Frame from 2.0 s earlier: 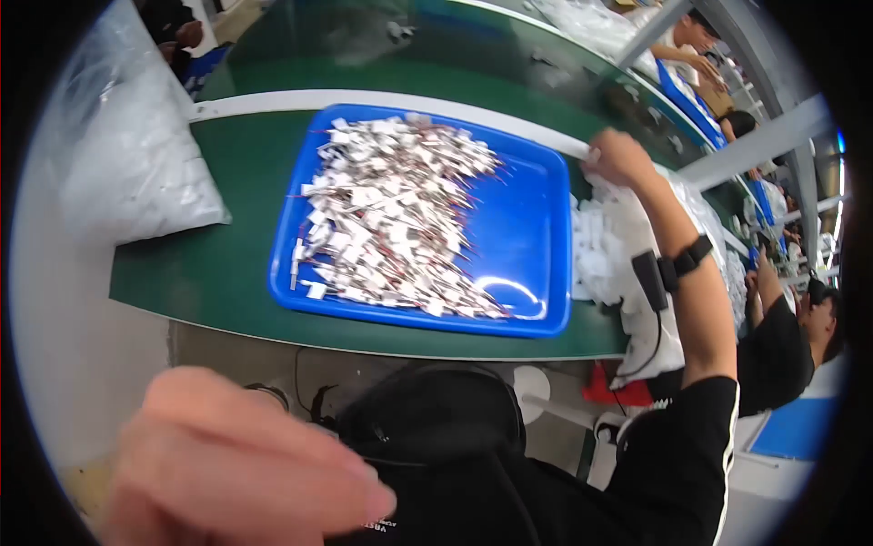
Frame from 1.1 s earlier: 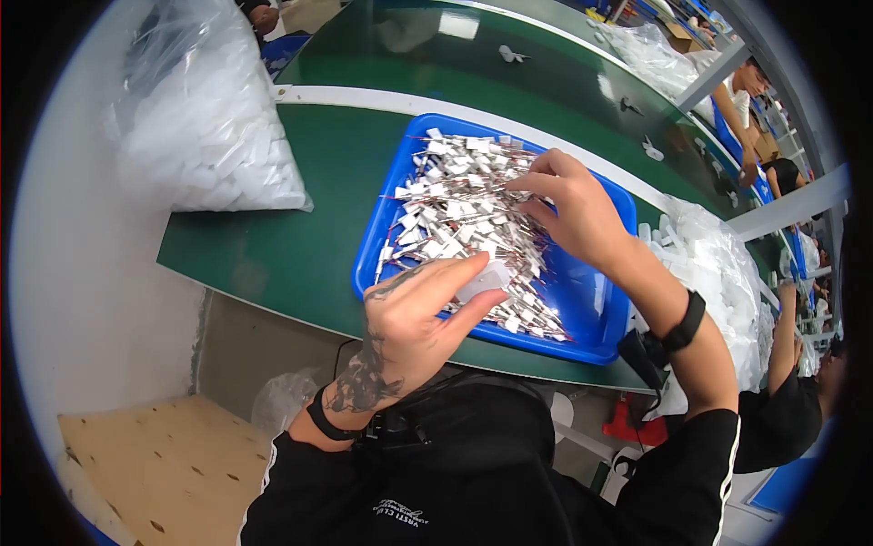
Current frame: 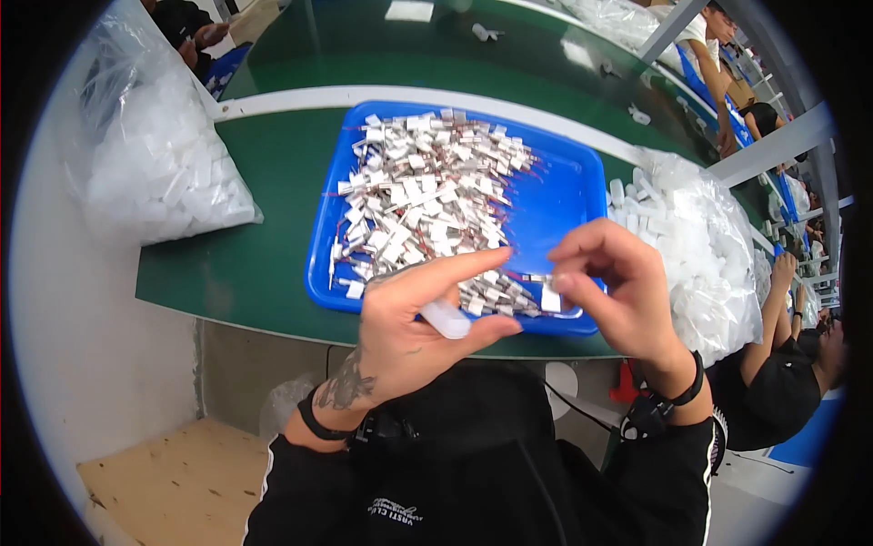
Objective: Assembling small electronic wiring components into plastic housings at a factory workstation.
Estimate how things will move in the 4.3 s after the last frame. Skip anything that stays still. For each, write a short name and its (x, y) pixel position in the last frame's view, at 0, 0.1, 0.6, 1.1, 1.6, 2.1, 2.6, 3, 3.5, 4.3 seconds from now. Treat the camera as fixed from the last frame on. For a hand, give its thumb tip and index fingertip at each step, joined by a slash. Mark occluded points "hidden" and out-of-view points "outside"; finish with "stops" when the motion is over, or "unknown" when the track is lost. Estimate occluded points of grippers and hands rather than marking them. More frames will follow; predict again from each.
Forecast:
translucent white plastic housing: (445, 318) (472, 352) (503, 387) (513, 365) (554, 346) (531, 337) (531, 342) (529, 343) (493, 381) (493, 304)
metal component with red wires and white tab: (543, 283) (547, 329) (571, 342) (584, 354) (607, 340) (578, 355) (568, 357) (565, 358) (575, 359) (598, 346)
left hand: (508, 325)/(500, 253) (522, 336)/(529, 274) (518, 349)/(533, 327) (540, 376)/(547, 331) (548, 359)/(561, 323) (538, 362)/(529, 312) (544, 370)/(529, 315) (545, 368)/(526, 319) (530, 358)/(543, 320) (478, 317)/(506, 278)
right hand: (560, 275)/(558, 260) (559, 326)/(559, 317) (583, 346)/(583, 330) (596, 357)/(597, 341) (606, 340)/(596, 334) (582, 358)/(590, 345) (576, 364)/(583, 350) (580, 364)/(587, 349) (589, 361)/(589, 350) (600, 353)/(613, 338)

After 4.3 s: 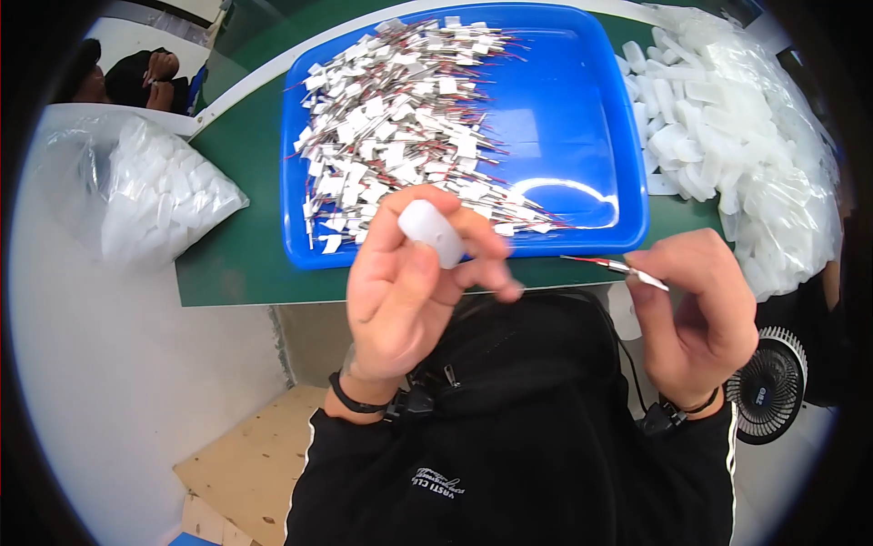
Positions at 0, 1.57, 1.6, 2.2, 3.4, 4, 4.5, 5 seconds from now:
translucent white plastic housing: (431, 232) (499, 298) (500, 295) (527, 312) (581, 329) (615, 333) (631, 109) outside
metal component with red wires and white tab: (623, 269) (537, 301) (537, 299) (553, 312) (618, 325) hidden hidden outside
left hand: (408, 254)/(448, 192) (513, 324)/(502, 249) (516, 326)/(500, 249) (528, 330)/(527, 280) (563, 362)/(552, 292) (591, 353)/(598, 315) (463, 486)/(319, 446) (244, 328)/(255, 239)
right hand: (633, 278)/(641, 258) (585, 301)/(558, 291) (585, 300)/(559, 292) (590, 313)/(573, 301) (595, 323)/(601, 310) (598, 339)/(619, 325) (665, 104)/(645, 105) (648, 52)/(654, 48)

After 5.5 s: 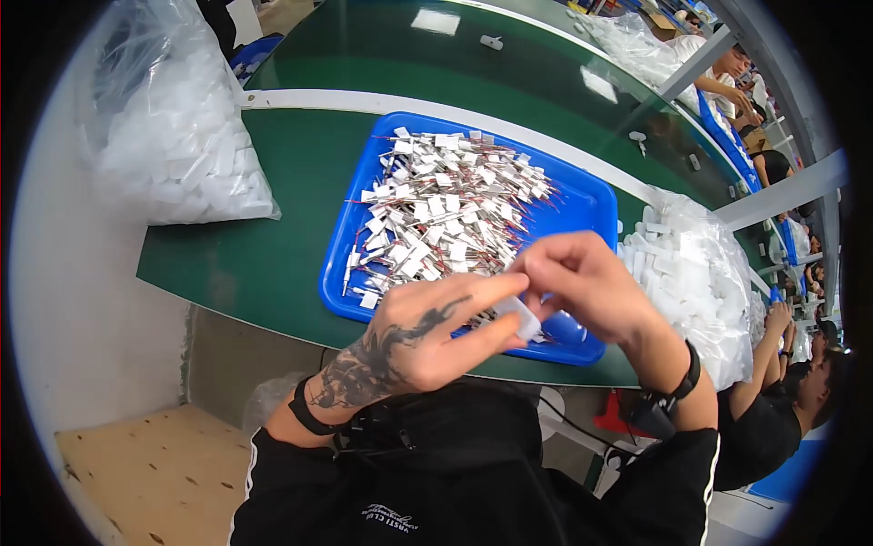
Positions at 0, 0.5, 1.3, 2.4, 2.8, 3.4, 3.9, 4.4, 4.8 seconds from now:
translucent white plastic housing: (518, 318) (470, 304) (557, 361) (563, 352) (588, 369) (584, 353) (585, 368) (589, 371) (601, 373)
metal component with red wires and white tab: hidden (572, 204) (581, 390) (612, 370) (616, 376) (578, 382) (571, 379) (571, 387) (574, 390)
left hand: (504, 342)/(517, 319) (480, 301)/(479, 252) (574, 388)/(562, 398) (560, 372)/(560, 331) (569, 384)/(589, 347) (545, 363)/(547, 333) (535, 387)/(549, 347) (536, 392)/(549, 358) (546, 406)/(552, 367)
right hand: (523, 273)/(514, 273) (578, 209)/(573, 215) (584, 382)/(577, 370) (619, 371)/(593, 367) (619, 379)/(600, 372) (579, 388)/(586, 371) (576, 384)/(582, 368) (574, 392)/(581, 377) (570, 394)/(577, 379)

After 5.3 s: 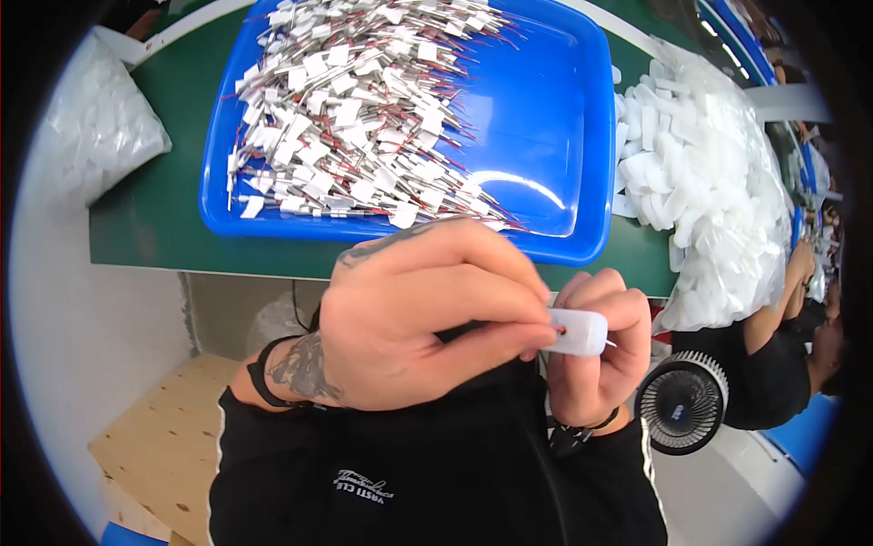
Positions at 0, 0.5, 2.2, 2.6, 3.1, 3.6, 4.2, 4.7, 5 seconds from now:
translucent white plastic housing: (573, 332) (654, 67) outside outside outside outside hidden hidden hidden
metal component with red wires and white tab: (607, 343) hidden outside outside outside outside hidden hidden hidden
translucent white plastic housing: hidden hidden (406, 156) (471, 276) (451, 318) (507, 275) (524, 323) (432, 260) (436, 278)
metal component with red wires and white tab: hidden hidden (488, 131) (584, 310) (592, 294) (593, 317) (575, 262) (538, 298) (526, 301)
left hand: (535, 333)/(538, 311) (511, 369)/(498, 291) (504, 166)/(501, 140) (540, 326)/(546, 303) (494, 294)/(527, 266) (484, 294)/(527, 231) (515, 372)/(516, 290) (413, 283)/(448, 222) (431, 301)/(447, 227)
right hand: (554, 331)/(562, 316) (667, 87)/(653, 93) (530, 135)/(528, 124) (559, 332)/(567, 298) (591, 294)/(598, 282) (598, 323)/(587, 300) (551, 269)/(563, 251) (532, 299)/(562, 285) (523, 301)/(548, 289)

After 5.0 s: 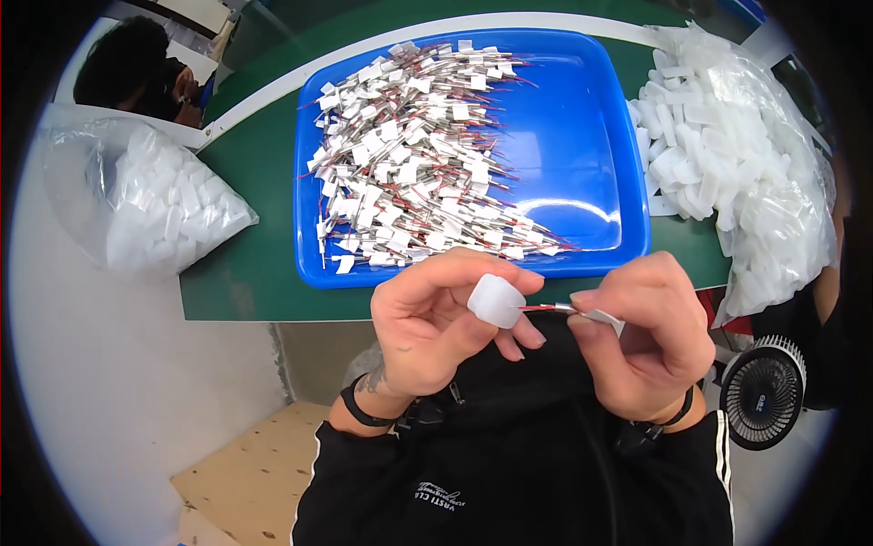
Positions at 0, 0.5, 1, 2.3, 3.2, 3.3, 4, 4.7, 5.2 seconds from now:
translucent white plastic housing: (496, 302) (523, 302) (536, 307) (434, 319) (419, 321) (459, 272) outside stops
metal component with red wires and white tab: (573, 310) (564, 308) (573, 310) hidden hidden hidden outside stops
translucent white plastic housing: hidden hidden hidden hidden hidden hidden hidden (361, 222) (375, 235)
left hand: (493, 318)/(502, 261) (519, 312)/(526, 267) (531, 316)/(532, 278) (588, 352)/(592, 303) (590, 371)/(582, 327) (565, 360)/(525, 283) (260, 309)/(250, 289) (370, 245)/(370, 212) (399, 251)/(370, 216)
right hand: (574, 312)/(584, 297) (569, 317)/(574, 302) (573, 312)/(582, 301) (606, 340)/(610, 322) (619, 349)/(610, 327) (631, 296)/(621, 284) (680, 87)/(669, 70) (415, 79)/(400, 66) (526, 198)/(547, 148)

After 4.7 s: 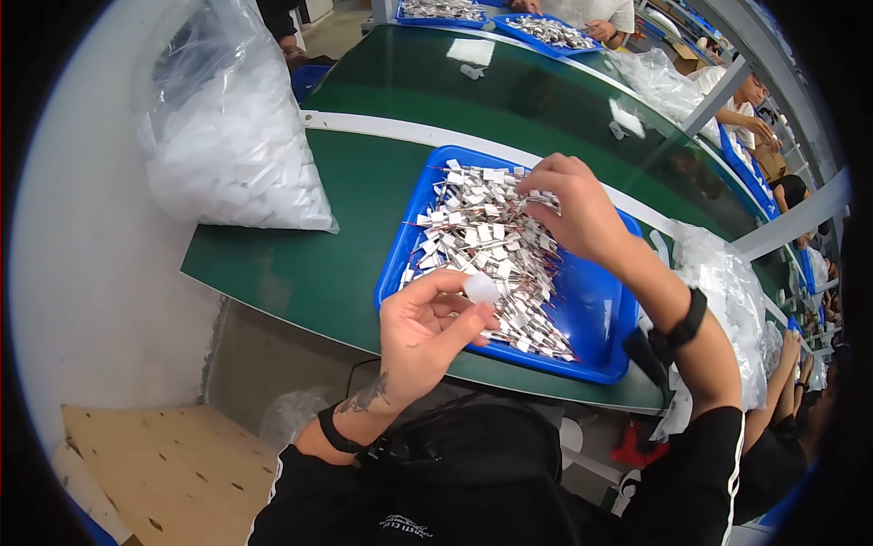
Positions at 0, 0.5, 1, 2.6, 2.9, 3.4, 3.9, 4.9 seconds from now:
translucent white plastic housing: (480, 289) (492, 303) (553, 388) (582, 399) (563, 379) (552, 389) (557, 396) (593, 417)
metal component with red wires and white tab: hidden (613, 296) (609, 376) (624, 360) (597, 398) (592, 400) (592, 406) (619, 425)
left hand: (483, 309)/(487, 285) (505, 321)/(494, 289) (577, 382)/(581, 365) (570, 414)/(576, 379) (557, 405)/(571, 361) (547, 410)/(565, 366) (552, 416)/(571, 374) (581, 440)/(594, 394)
right hand: (530, 204)/(526, 189) (602, 317)/(616, 295) (601, 380)/(603, 369) (613, 359)/(617, 351) (598, 398)/(607, 385) (594, 410)/(606, 391) (594, 413)/(606, 395) (590, 423)/(604, 412)

